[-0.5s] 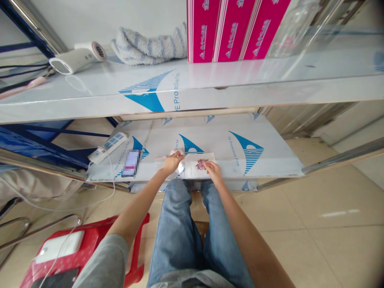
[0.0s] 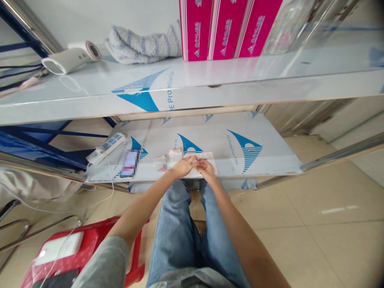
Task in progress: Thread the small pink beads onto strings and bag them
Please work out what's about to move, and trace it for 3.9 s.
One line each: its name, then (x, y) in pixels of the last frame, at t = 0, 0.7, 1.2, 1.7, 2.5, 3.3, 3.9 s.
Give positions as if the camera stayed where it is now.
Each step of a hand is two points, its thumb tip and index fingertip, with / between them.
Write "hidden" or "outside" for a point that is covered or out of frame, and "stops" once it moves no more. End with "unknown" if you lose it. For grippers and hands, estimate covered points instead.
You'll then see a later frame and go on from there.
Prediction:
left hand: (192, 166)/(199, 164) (195, 175)/(194, 158) (196, 169)/(192, 157) (198, 172)/(195, 161) stops

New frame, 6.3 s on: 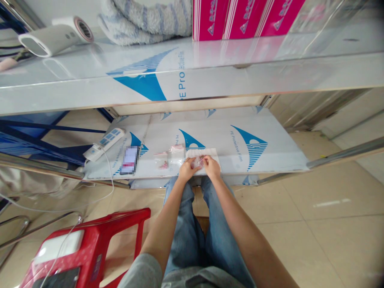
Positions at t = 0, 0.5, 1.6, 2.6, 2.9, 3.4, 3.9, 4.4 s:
left hand: (200, 167)/(196, 158) (200, 167)/(196, 158) (201, 168)/(197, 158) (199, 169)/(194, 159) (199, 169)/(195, 159) (200, 169)/(195, 159) (194, 162)/(194, 161) (193, 159)/(192, 163)
right hand: (204, 160)/(202, 160) (207, 160)/(206, 158) (203, 161)/(202, 162) (208, 164)/(209, 164) (205, 163)/(205, 163) (200, 164)/(200, 165) (202, 161)/(202, 158) (201, 160)/(201, 162)

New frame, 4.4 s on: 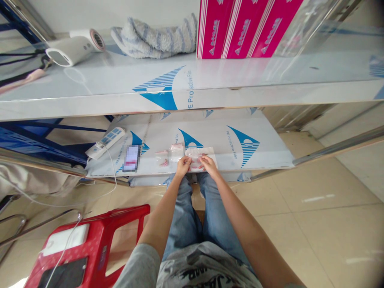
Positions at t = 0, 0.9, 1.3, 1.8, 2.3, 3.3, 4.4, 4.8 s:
small clear plastic bag: (195, 163) (195, 163) (195, 163) (195, 163) (195, 164) (195, 163) (164, 160) (162, 158)
left hand: (192, 157)/(191, 161) (191, 157)/(191, 159) (192, 159)/(192, 161) (193, 159)/(192, 160) (195, 161)/(194, 161) (194, 161)/(194, 161) (160, 156)/(161, 157) (157, 155)/(155, 154)

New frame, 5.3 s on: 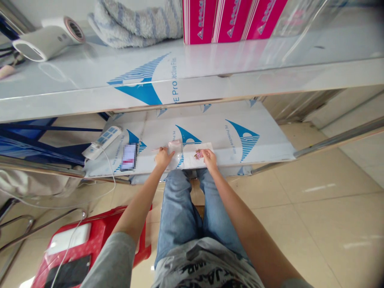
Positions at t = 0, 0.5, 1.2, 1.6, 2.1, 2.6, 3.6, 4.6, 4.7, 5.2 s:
small clear plastic bag: hidden hidden (179, 155) (189, 155) (190, 156) stops
left hand: (175, 152)/(169, 150) (177, 154)/(174, 154) (178, 156)/(178, 157) (182, 162)/(184, 163) (194, 163)/(189, 149) (195, 163)/(190, 149) (195, 163)/(192, 151) stops
right hand: (202, 150)/(200, 152) (204, 149)/(202, 153) (200, 151)/(200, 152) (194, 157)/(195, 158) (194, 157)/(194, 159) (195, 157)/(194, 159) (193, 159)/(192, 161) (206, 152)/(206, 152) stops

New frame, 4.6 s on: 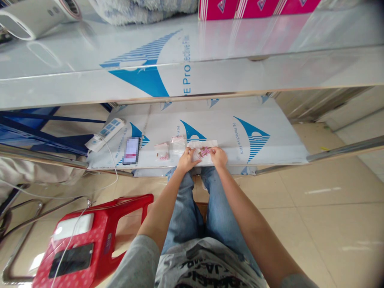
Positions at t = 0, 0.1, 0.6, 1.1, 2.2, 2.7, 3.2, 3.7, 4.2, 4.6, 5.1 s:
right hand: (211, 150)/(210, 150) (211, 150)/(210, 150) (211, 150)/(210, 150) (209, 150)/(209, 150) (205, 158)/(205, 157) (204, 157)/(205, 157) (202, 157)/(202, 156) (203, 157)/(202, 155) (202, 157)/(201, 157) (202, 157)/(201, 157) (202, 156)/(201, 154)

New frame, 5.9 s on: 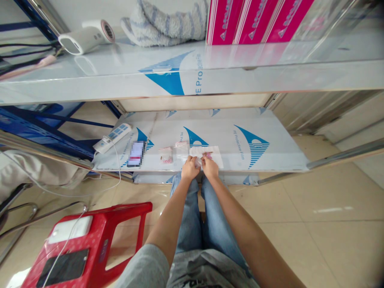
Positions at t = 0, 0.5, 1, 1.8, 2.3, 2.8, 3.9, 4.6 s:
right hand: (203, 161)/(202, 161) (202, 160)/(201, 159) (214, 159)/(214, 157) (208, 161)/(209, 161) (206, 160)/(205, 161) (211, 157)/(210, 156) (204, 161)/(203, 162) (207, 158)/(206, 158)

